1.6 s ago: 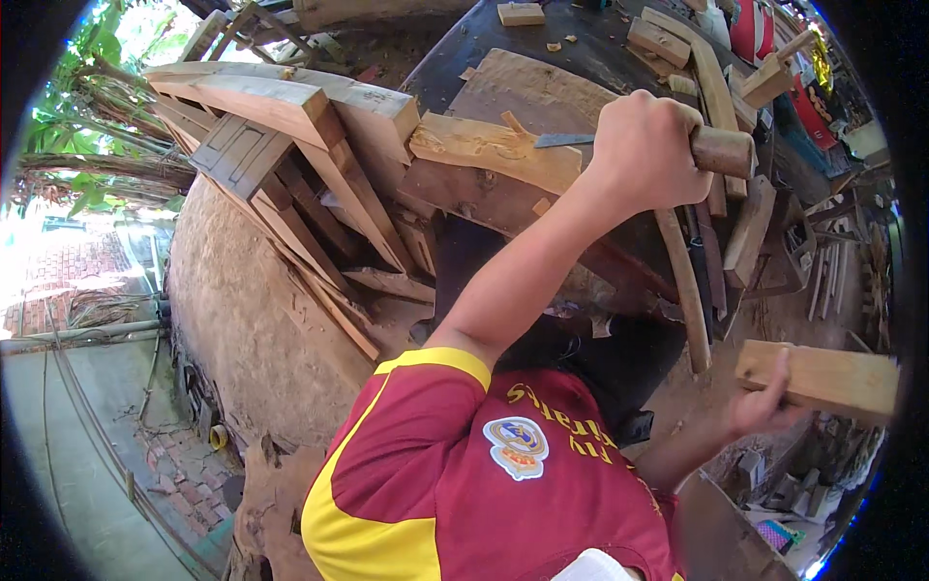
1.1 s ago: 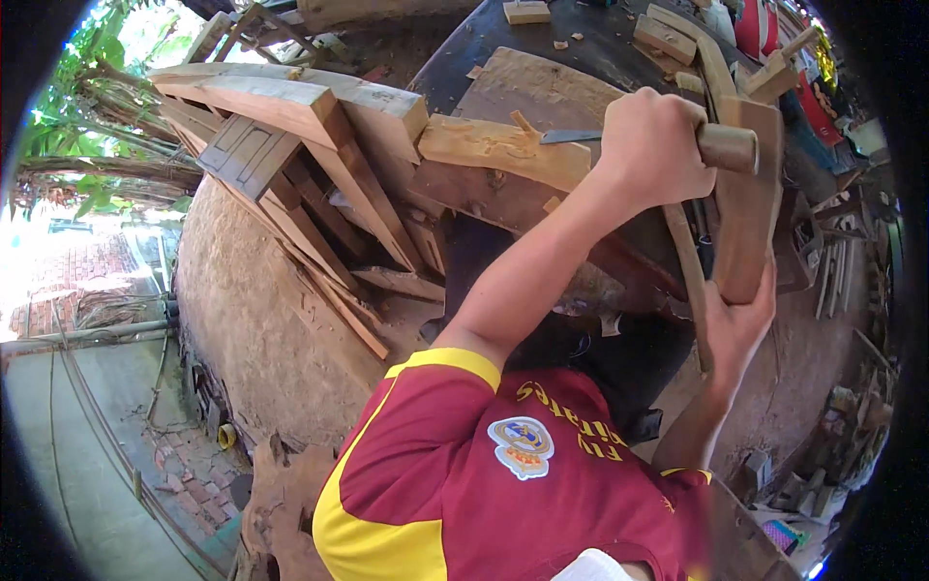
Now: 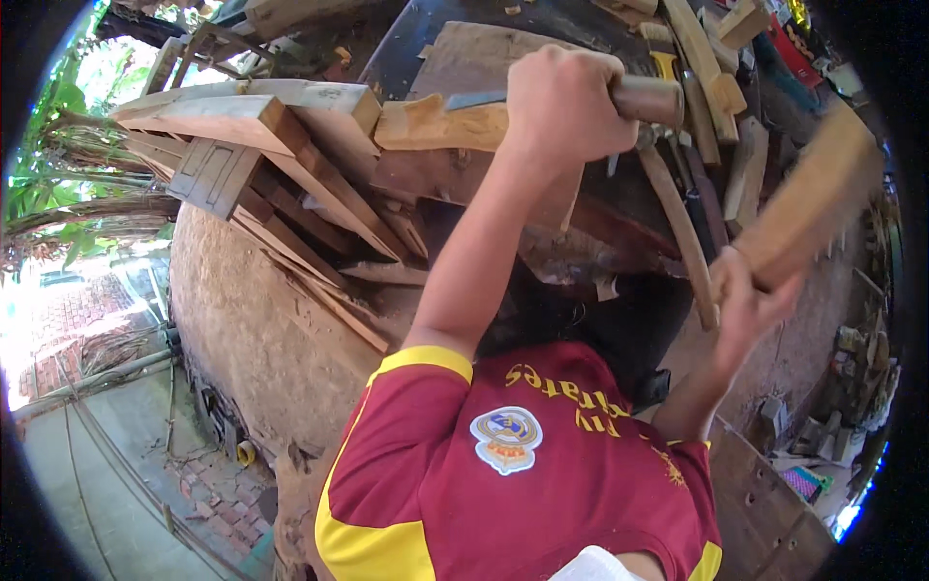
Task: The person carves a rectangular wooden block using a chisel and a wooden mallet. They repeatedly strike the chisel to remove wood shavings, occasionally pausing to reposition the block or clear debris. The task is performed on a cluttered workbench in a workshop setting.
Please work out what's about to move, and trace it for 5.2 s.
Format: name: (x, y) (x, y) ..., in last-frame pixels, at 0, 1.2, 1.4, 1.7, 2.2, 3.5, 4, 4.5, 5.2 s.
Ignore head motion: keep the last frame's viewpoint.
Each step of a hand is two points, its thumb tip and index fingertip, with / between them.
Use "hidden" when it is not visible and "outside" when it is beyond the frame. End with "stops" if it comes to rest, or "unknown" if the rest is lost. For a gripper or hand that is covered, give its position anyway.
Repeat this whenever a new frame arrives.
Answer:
wooden-handled chisel: (569, 97) (399, 156) (388, 167) (353, 218) (390, 187) (475, 184) (451, 181) (448, 179) (540, 244)
long wooden bar mallet: (807, 203) (640, 276) (638, 283) (623, 268) (643, 271) (656, 262) (648, 263) (651, 263) (661, 260)
carved rectangular wooden block: (462, 128) (483, 134) (483, 138) (474, 141) (486, 139) (473, 141) (467, 147) stops
left hand: (624, 117)/(613, 98) (433, 136)/(431, 97) (419, 141)/(421, 107) (380, 172)/(356, 156) (454, 154)/(426, 128) (528, 175)/(547, 130) (487, 186)/(529, 146) (481, 191)/(527, 150) (563, 263)/(590, 237)
right hand: (733, 248)/(786, 238) (585, 350)/(636, 305) (586, 354)/(633, 313) (578, 344)/(624, 298) (595, 341)/(639, 300) (610, 328)/(643, 292) (606, 331)/(643, 293) (608, 332)/(644, 293) (618, 324)/(653, 287)

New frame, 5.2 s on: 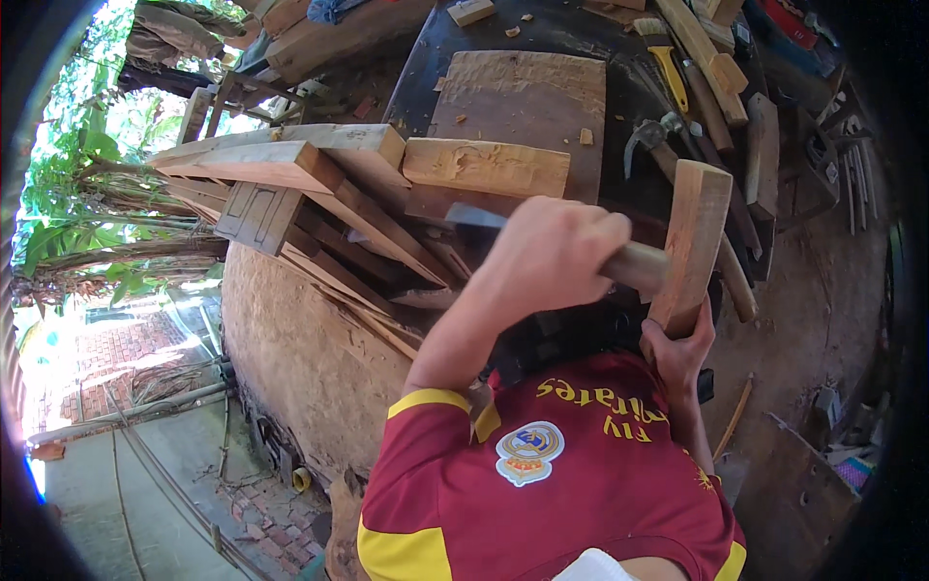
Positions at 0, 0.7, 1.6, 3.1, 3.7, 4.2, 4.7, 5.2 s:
wooden-handled chisel: (563, 247) (565, 197) (565, 193) (560, 183) (556, 181) (552, 183) (553, 179) (536, 157)
long wooden bar mallet: (691, 250) (731, 250) (694, 227) (765, 317) (705, 231) (771, 297) (670, 252) (619, 262)
left hand: (589, 263)/(610, 235) (608, 222)/(610, 190) (612, 210)/(608, 187) (601, 197)/(595, 176) (598, 195)/(593, 172) (596, 193)/(589, 175) (594, 184)/(588, 165) (589, 159)/(571, 140)
right hand: (656, 321)/(687, 278) (681, 316)/(719, 280) (664, 286)/(725, 267) (670, 301)/(729, 289) (653, 298)/(717, 276) (683, 304)/(741, 293) (647, 330)/(683, 274) (621, 345)/(635, 278)

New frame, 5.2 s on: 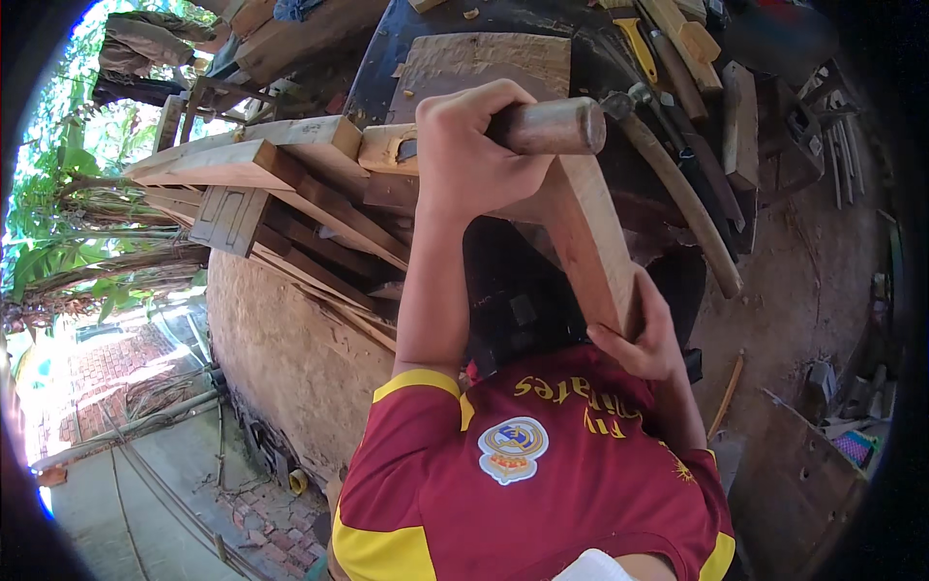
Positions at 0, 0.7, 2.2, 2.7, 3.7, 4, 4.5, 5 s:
wooden-handled chisel: (491, 134) (447, 110) (572, 145) (577, 137) (574, 133) (575, 113) (582, 116) (584, 114)
long wooden bar mallet: (592, 240) (558, 232) (699, 238) (781, 260) (802, 188) (841, 294) (845, 302) (815, 194)
left hand: (549, 132)/(527, 113) (523, 107)/(485, 94) (616, 159)/(613, 131) (631, 149)/(625, 123) (628, 146)/(617, 123) (630, 115)/(615, 97) stops
right hand: (599, 327)/(610, 256) (571, 315)/(595, 261) (661, 295)/(685, 257) (727, 298)/(770, 255) (735, 249)/(800, 235) (807, 261)/(854, 282) (808, 271)/(859, 289) (752, 233)/(818, 235)

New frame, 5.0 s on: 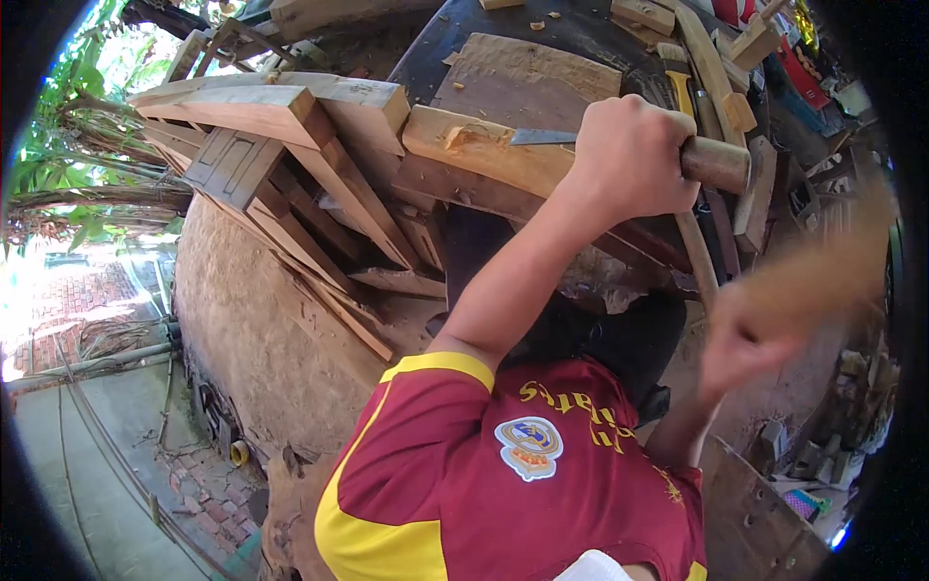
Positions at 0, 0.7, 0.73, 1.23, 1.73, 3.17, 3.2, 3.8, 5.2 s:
wooden-handled chisel: (633, 151) (626, 146) (620, 147) (625, 148) (616, 150) (607, 153) (609, 152) (607, 161) (610, 177)
long wooden bar mallet: (813, 269) (836, 355) (830, 338) (792, 239) (732, 213) (777, 321) (764, 290) (752, 256) (709, 270)
left hand: (680, 165)/(667, 148) (671, 165)/(658, 150) (670, 165)/(657, 151) (669, 175)/(661, 154) (666, 176)/(655, 156) (649, 182)/(640, 162) (649, 181)/(640, 161) (645, 188)/(637, 167) (654, 203)/(646, 180)
right hand: (751, 290)/(807, 304) (802, 309)/(845, 333) (788, 298)/(837, 321) (714, 276)/(770, 270) (692, 276)/(745, 262) (730, 306)/(747, 312) (711, 304)/(741, 302) (696, 305)/(745, 291) (668, 329)/(710, 287)

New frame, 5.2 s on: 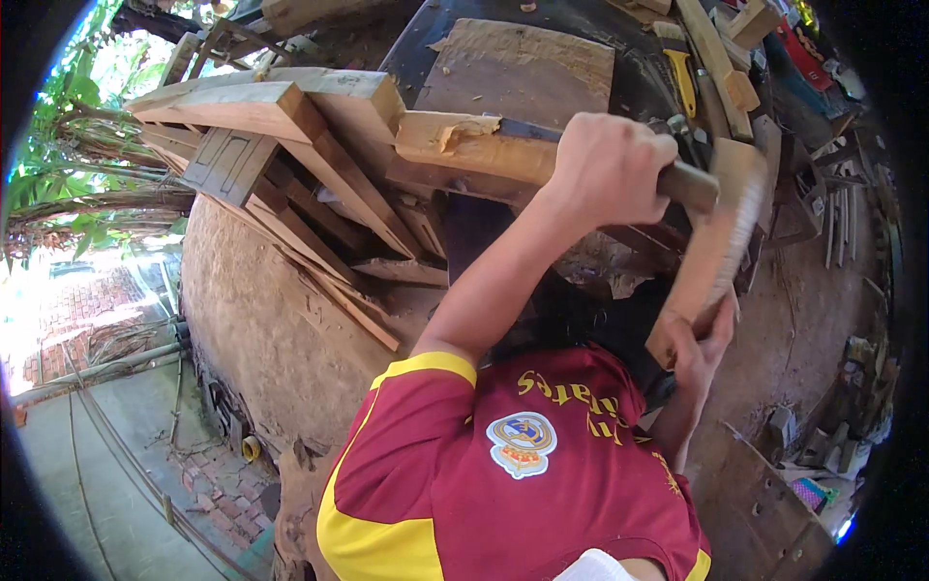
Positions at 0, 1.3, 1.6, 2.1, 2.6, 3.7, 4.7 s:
wooden-handled chisel: (610, 160) (581, 133) (597, 162) (602, 188) (564, 173) (599, 197) (597, 193)
long wooden bar mallet: (714, 254) (620, 246) (619, 112) (604, 94) (600, 111) stops
left hand: (657, 185)/(648, 162) (646, 158)/(628, 138) (644, 188)/(641, 163) (654, 234)/(654, 197) (611, 207)/(615, 171) (649, 232)/(644, 216) (642, 229)/(639, 213)
right hand: (674, 315)/(716, 272) (600, 315)/(642, 255) (617, 202)/(659, 147) (554, 192)/(553, 134) (523, 193)/(539, 139) (518, 201)/(537, 133) (521, 199)/(545, 131)

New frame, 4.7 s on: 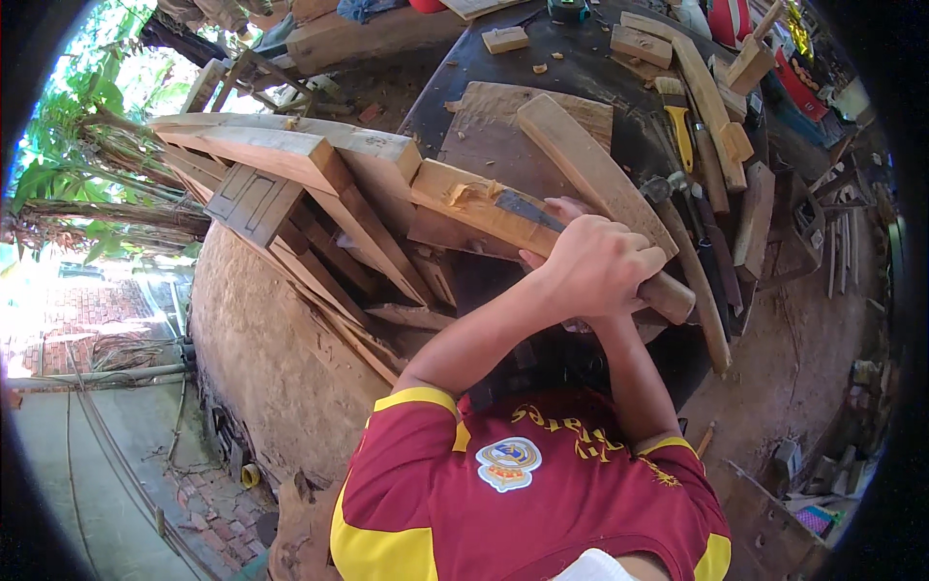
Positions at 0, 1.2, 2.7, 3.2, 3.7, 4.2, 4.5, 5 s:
wooden-handled chisel: (595, 253) (584, 264) (592, 272) (596, 268) (595, 254) (589, 254) (583, 266) (591, 236)
carved rectangular wooden block: (486, 208) (486, 209) (498, 213) (497, 214) (504, 215) (490, 206) stops
left hand: (636, 285)/(634, 270) (618, 299)/(618, 282) (477, 233)/(467, 161) (433, 217)/(457, 164) (431, 212)/(460, 169) (536, 267)/(552, 189) (592, 295)/(615, 262) (613, 256)/(614, 235)
right hand: (526, 258)/(550, 196) (528, 257)/(555, 197) (625, 303)/(634, 270) (613, 304)/(634, 271) (616, 285)/(629, 253) (605, 284)/(624, 257) (662, 289)/(666, 255) (637, 239)/(656, 191)

